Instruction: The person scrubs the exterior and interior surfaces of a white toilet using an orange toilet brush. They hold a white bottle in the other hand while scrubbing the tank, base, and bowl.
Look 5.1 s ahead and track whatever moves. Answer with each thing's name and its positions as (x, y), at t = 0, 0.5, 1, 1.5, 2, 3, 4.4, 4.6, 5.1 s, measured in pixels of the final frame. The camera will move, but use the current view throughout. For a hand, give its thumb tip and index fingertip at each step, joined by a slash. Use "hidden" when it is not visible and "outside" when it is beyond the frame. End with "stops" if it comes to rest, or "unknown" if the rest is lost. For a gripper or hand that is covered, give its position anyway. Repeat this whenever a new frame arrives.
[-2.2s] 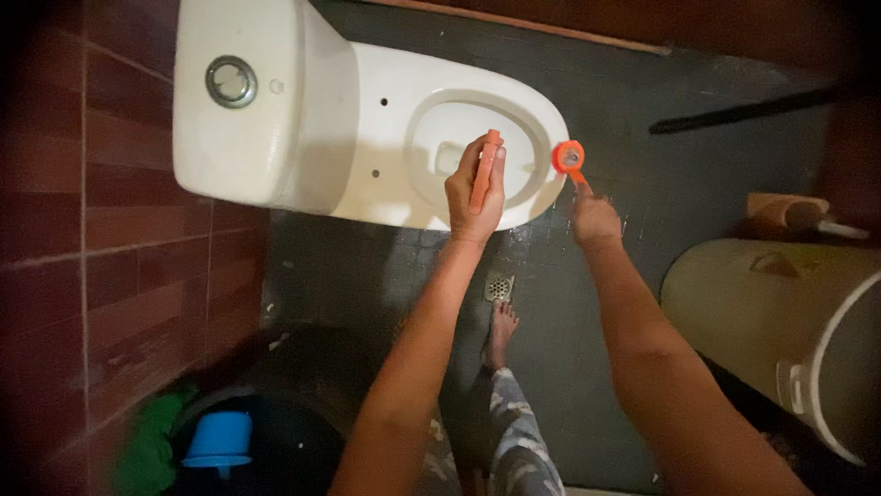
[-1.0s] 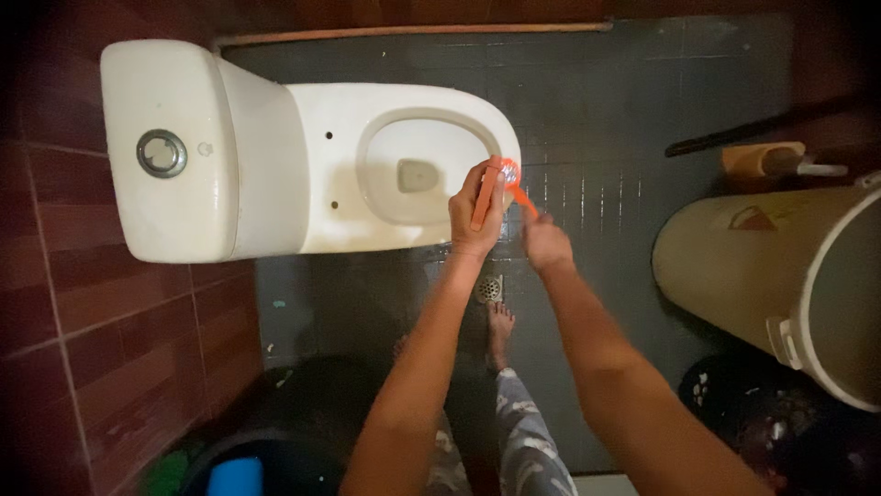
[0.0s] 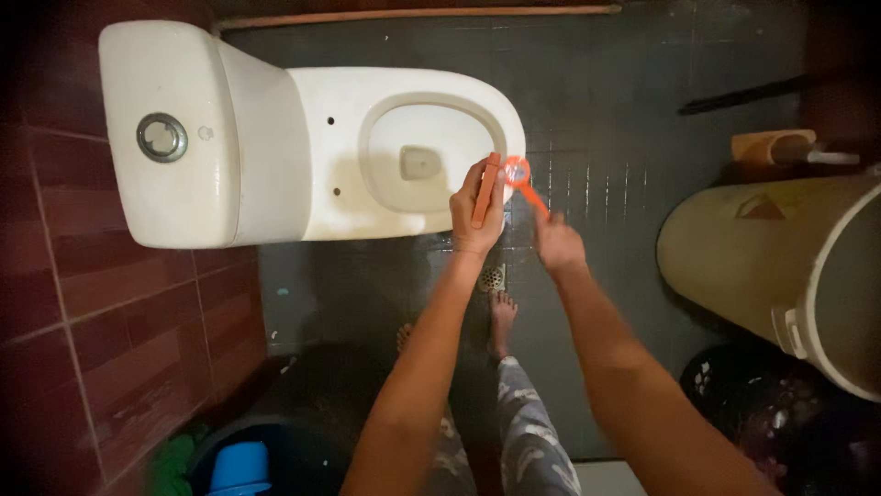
orange toilet brush: (526, 187) (527, 185) (519, 195) (516, 201) (521, 196) (483, 219) (370, 165) (360, 117) (350, 67)
white spray bottle with orange trigger: (485, 198) (484, 199) (479, 197) (466, 192) (463, 199) (421, 211) (346, 209) (338, 187) (326, 145)
left hand: (501, 172)/(492, 156) (500, 171)/(491, 156) (492, 169)/(486, 153) (477, 168)/(472, 153) (474, 174)/(469, 160) (429, 184)/(426, 171) (350, 184)/(341, 171) (339, 164)/(333, 151) (327, 121)/(329, 116)
right hand: (538, 229)/(538, 207) (545, 226)/(542, 203) (533, 237)/(534, 215) (538, 242)/(535, 217) (543, 238)/(539, 214) (515, 250)/(499, 230) (403, 195)/(389, 174) (389, 145)/(378, 127) (382, 96)/(371, 80)

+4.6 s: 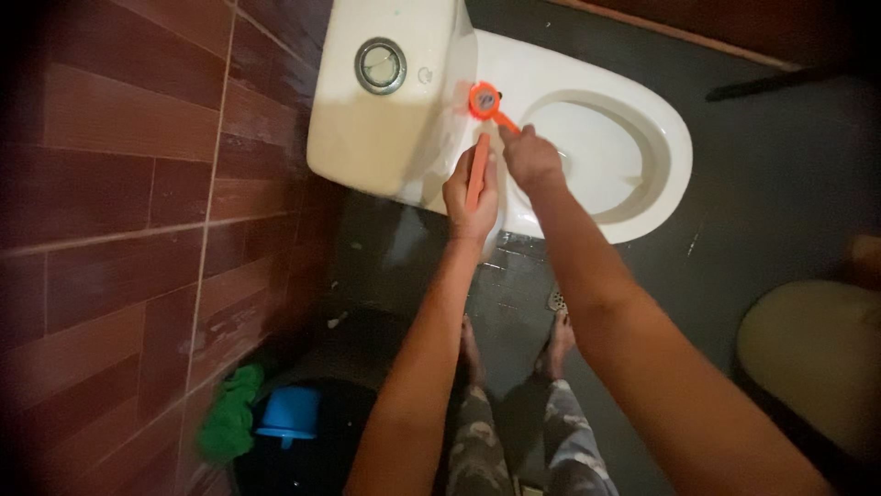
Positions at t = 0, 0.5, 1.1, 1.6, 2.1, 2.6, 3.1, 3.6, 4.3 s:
orange toilet brush: (493, 112) (498, 59) (558, 75) (604, 89) (654, 120) (672, 160) (657, 202) (594, 251) (506, 198)
white spray bottle with orange trigger: (478, 180) (478, 135) (505, 109) (531, 143) (550, 166) (554, 174) (554, 194) (531, 226) (491, 239)
left hand: (490, 158)/(486, 143) (492, 112)/(491, 107) (518, 93)/(518, 88) (546, 127)/(541, 121) (565, 149)/(561, 145) (571, 160)/(565, 155) (571, 179)/(566, 172) (548, 206)/(542, 200) (506, 223)/(497, 212)
right hand: (512, 149)/(506, 127) (520, 98)/(512, 78) (553, 107)/(559, 92) (595, 124)/(604, 108) (649, 158)/(657, 134) (666, 191)/(674, 171) (648, 240)/(664, 212) (603, 303)/(603, 273) (522, 246)/(522, 216)

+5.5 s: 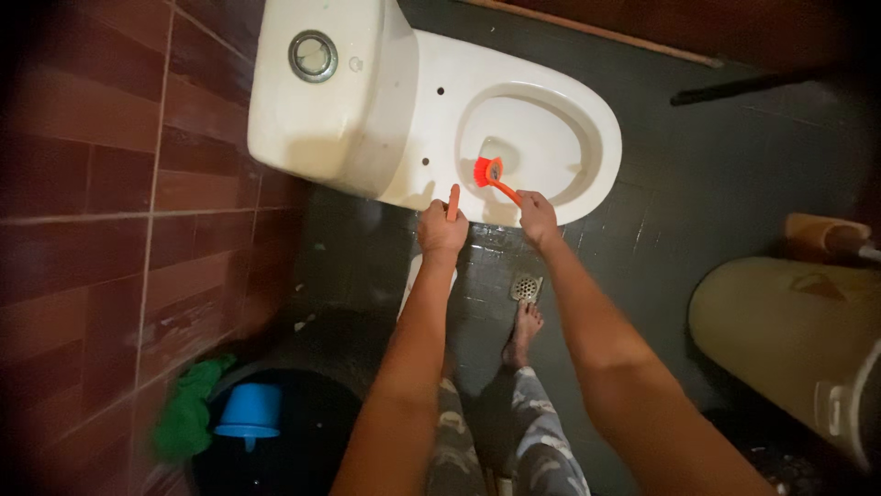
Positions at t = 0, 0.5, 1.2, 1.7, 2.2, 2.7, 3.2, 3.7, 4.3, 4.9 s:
orange toilet brush: (496, 180) (493, 151) (504, 132) (511, 133) (529, 153) (548, 161) (563, 164) (610, 164) (614, 169) (608, 172)
white spray bottle with orange trigger: (452, 209) (458, 184) (456, 163) (457, 161) (484, 162) (501, 164) (514, 173) (532, 186) (534, 196) (530, 216)
left hand: (457, 211)/(451, 213) (462, 184)/(456, 191) (457, 158)/(451, 177) (461, 156)/(452, 180) (486, 166)/(480, 175) (500, 173)/(495, 181) (511, 181)/(506, 188) (532, 194)/(526, 201) (533, 206)/(528, 208) (531, 226)/(518, 225)
right hand: (525, 196)/(517, 196) (515, 171)/(512, 165) (525, 151)/(523, 145) (533, 150)/(531, 144) (550, 170)/(547, 165) (569, 181)/(566, 177) (583, 188)/(579, 182) (612, 199)/(612, 189) (619, 202)/(622, 191) (616, 208)/(616, 198)

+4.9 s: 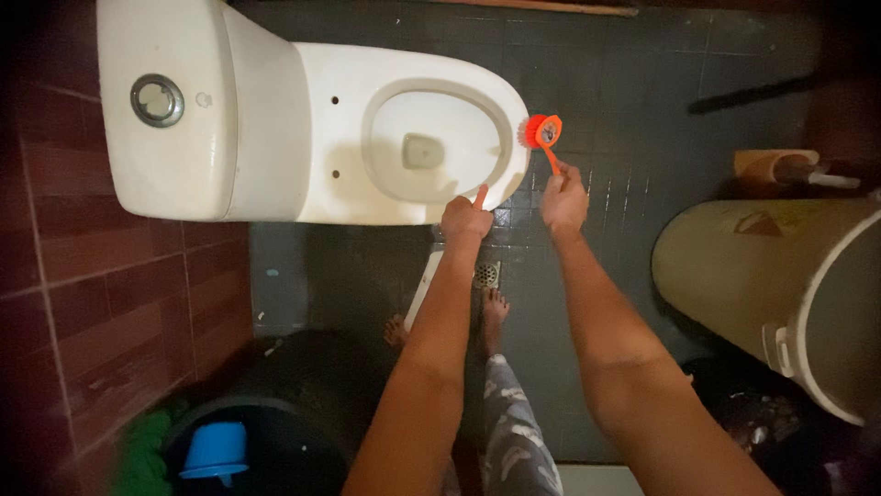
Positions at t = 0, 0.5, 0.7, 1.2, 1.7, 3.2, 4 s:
orange toilet brush: (546, 143) (490, 145) (460, 165) (431, 174) (417, 174) (397, 151) (437, 154)
white spray bottle with orange trigger: (479, 201) (430, 275) (415, 289) (376, 310) (375, 310) (357, 267) (344, 279)
left hand: (482, 212)/(470, 212) (485, 206)/(472, 208) (467, 227)/(455, 224) (415, 246)/(407, 240) (410, 244)/(405, 237) (381, 203)/(380, 207) (381, 200)/(377, 201)
right hand: (559, 180)/(561, 169) (518, 172)/(513, 160) (495, 183)/(489, 173) (454, 197)/(454, 186) (446, 194)/(445, 182) (428, 174)/(426, 162) (455, 163)/(458, 163)

